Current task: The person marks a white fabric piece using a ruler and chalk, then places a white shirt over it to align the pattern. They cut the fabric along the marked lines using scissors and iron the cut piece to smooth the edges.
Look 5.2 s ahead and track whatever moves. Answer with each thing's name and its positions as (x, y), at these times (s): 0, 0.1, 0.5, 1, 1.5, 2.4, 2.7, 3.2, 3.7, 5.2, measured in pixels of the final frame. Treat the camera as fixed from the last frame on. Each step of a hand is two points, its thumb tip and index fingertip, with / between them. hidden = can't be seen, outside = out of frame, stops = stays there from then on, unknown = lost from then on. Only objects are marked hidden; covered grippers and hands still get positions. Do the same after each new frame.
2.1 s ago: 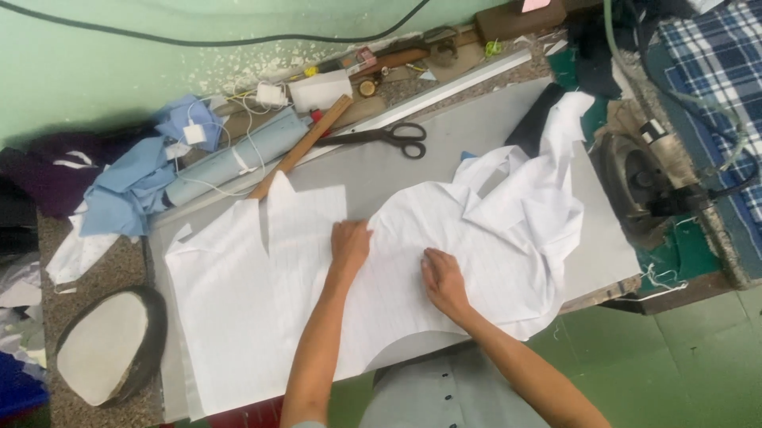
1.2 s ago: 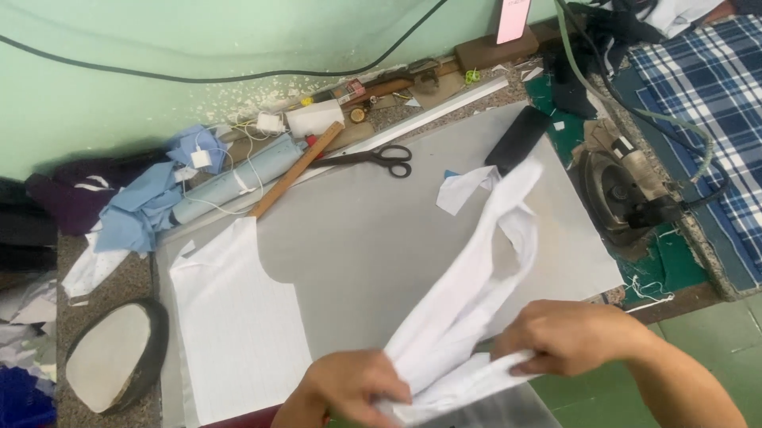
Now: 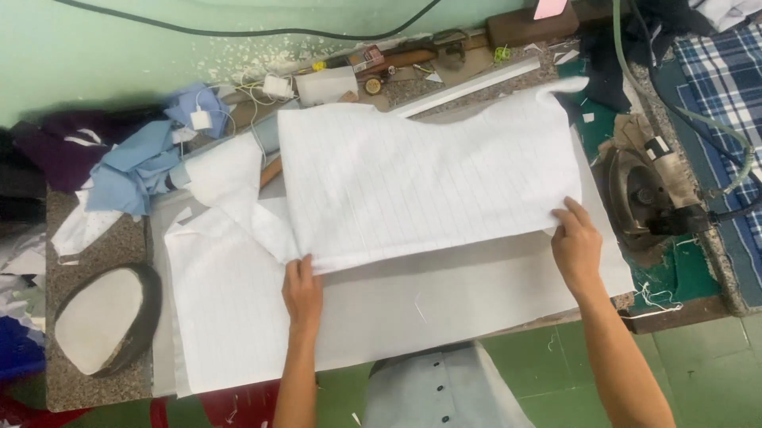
large white pinstriped fabric remnant: (411, 184) (413, 206) (407, 219) (340, 130) (371, 215) (396, 246) (393, 240) (389, 247) (395, 235) (422, 204)
left hand: (309, 268)/(310, 261) (320, 285)/(322, 276) (289, 306)/(289, 297) (137, 216)/(122, 218) (238, 327)/(238, 317) (367, 296)/(341, 272) (381, 337)/(357, 297) (380, 311)/(372, 311) (362, 316)/(353, 319) (291, 329)/(282, 320)
right hand: (565, 226)/(555, 214) (563, 239)/(553, 226) (547, 260)/(539, 251) (578, 93)/(568, 87) (518, 253)/(514, 245) (482, 265)/(489, 238) (514, 244)/(538, 219) (379, 337)/(372, 304) (405, 283)/(406, 282) (539, 258)/(521, 230)

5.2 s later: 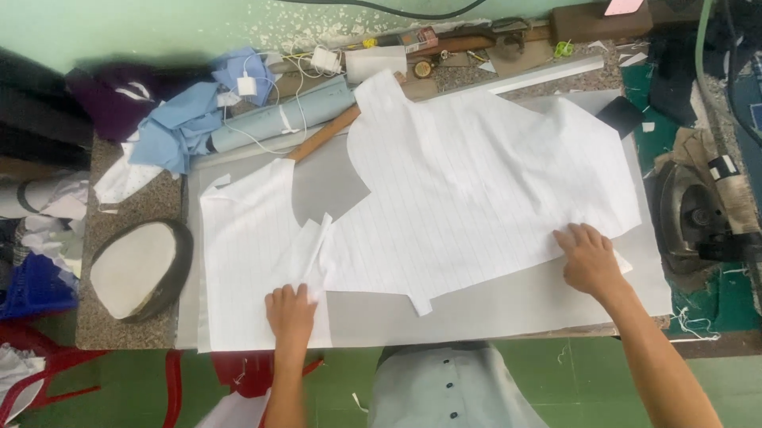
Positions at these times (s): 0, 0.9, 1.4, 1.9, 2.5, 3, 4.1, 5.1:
large white pinstriped fabric remnant: (458, 196) (460, 207) (462, 218) (420, 215) (408, 208) (352, 178) (431, 47) (430, 227)
left hand: (312, 303)/(304, 293) (381, 293)/(359, 275) (352, 235)/(342, 236) (306, 231)/(297, 218) (306, 198)/(303, 197) (305, 204)/(302, 196) (106, 57)/(108, 34) (346, 258)/(339, 241)
right hand: (573, 266)/(557, 235) (485, 294)/(495, 261) (478, 273)/(484, 246) (498, 262)/(500, 246) (547, 244)/(541, 232) (517, 194)/(525, 167) outside (489, 256)/(495, 222)

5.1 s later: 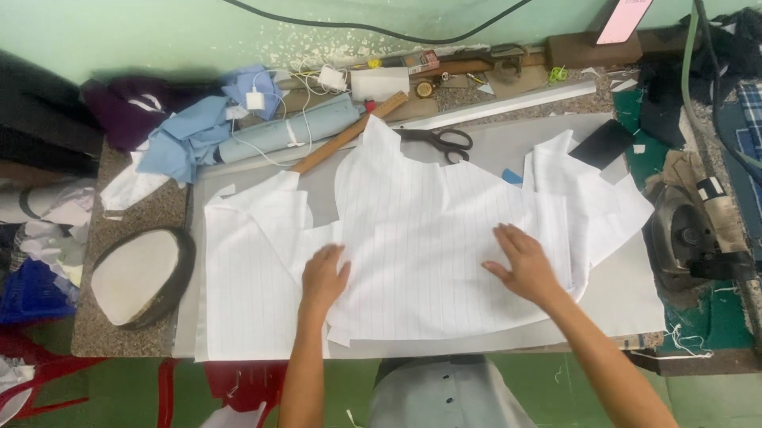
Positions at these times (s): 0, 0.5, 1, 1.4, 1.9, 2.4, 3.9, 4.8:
large white pinstriped fabric remnant: (429, 238) (434, 245) (400, 230) (399, 230) (420, 215) (414, 203) (386, 236) (378, 237)
left hand: (345, 267)/(339, 250) (280, 255)/(275, 263) (346, 242)/(342, 231) (476, 188)/(477, 181) (493, 150)/(491, 157) (367, 259)/(369, 255) (358, 292)/(327, 281) (398, 268)/(367, 250)
right hand: (486, 268)/(492, 235) (451, 294)/(458, 263) (516, 258)/(530, 237) (552, 256)/(565, 250) (562, 219)/(567, 208) (589, 222)/(578, 223) (523, 246)/(534, 225) (397, 112)/(390, 104)

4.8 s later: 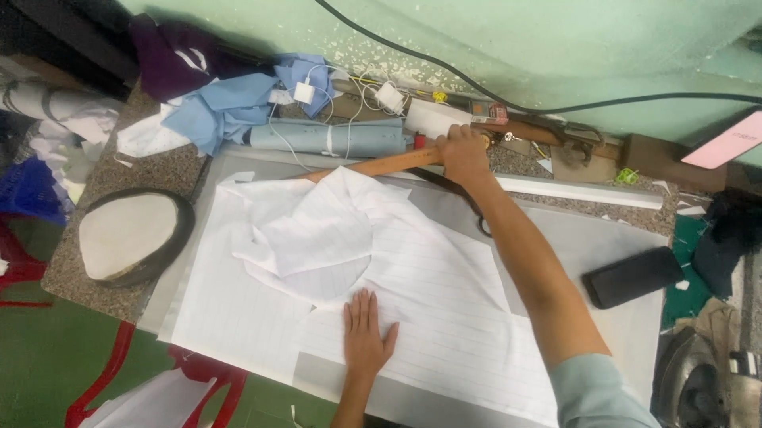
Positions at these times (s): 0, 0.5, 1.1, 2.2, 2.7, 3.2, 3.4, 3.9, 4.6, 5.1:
wooden ruler: (387, 164) (471, 194) (409, 357) (422, 355) (424, 337) (404, 319) (361, 219) (374, 173) (401, 160) (401, 160)
left hand: (397, 324)/(373, 294) (414, 338)/(407, 303) (390, 364)/(403, 349) (393, 350)/(411, 348) (393, 335)/(412, 333) (372, 323)/(388, 319) (332, 287)/(324, 269) (420, 176)/(411, 177) (397, 191)/(393, 185) (354, 371)/(353, 340)
right hand: (451, 158)/(446, 147) (498, 349)/(522, 334) (513, 401)/(533, 398) (545, 416)/(558, 412) (544, 415)/(558, 412) (544, 416)/(559, 414) (543, 415)/(562, 414) (484, 386)/(492, 371) (456, 405)/(465, 384) (453, 398)/(468, 376)

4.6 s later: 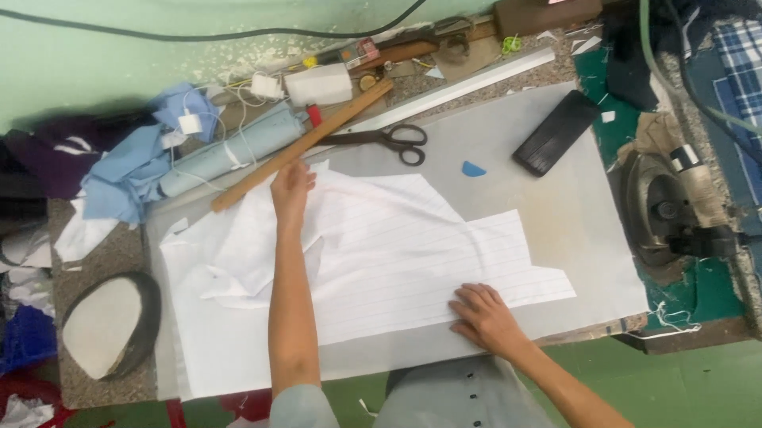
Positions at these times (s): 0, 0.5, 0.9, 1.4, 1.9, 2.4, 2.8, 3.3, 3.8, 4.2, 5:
black tailor's scissors: (377, 138) (377, 138) (377, 138) (377, 138) (377, 138) (377, 138) (374, 135) (421, 129) (576, 217) (593, 222) (580, 248)
left hand: (303, 167)/(301, 164) (354, 342)/(341, 316) (369, 341)/(349, 317) (371, 359)/(353, 335) (384, 349)/(357, 328) (374, 294)/(346, 289) (344, 292)/(314, 292) (368, 278)/(334, 279) (566, 285)/(532, 267) (510, 291)/(469, 296) (502, 305)/(466, 318)
right hand: (451, 325)/(451, 303) (451, 321)/(454, 296) (507, 322)/(506, 291) (515, 340)/(511, 306) (515, 323)/(511, 298) (440, 235)/(425, 227) (419, 168)/(398, 143) (452, 153)/(436, 121) (620, 225)/(627, 220) (638, 230)/(645, 223) (623, 250)/(621, 248)

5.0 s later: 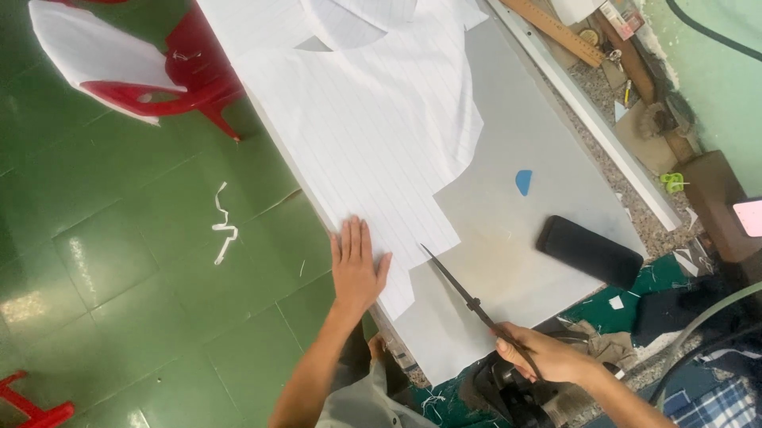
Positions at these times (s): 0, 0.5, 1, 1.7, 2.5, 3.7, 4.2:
black tailor's scissors: (477, 308) (474, 307) (475, 308) (490, 287) (488, 282) (468, 295) (471, 295)
right hand: (495, 343)/(490, 347) (491, 342)/(480, 342) (492, 344)/(477, 342) (505, 321)/(488, 317) (504, 318)/(487, 313) (486, 334)/(469, 328) (490, 334)/(472, 325)

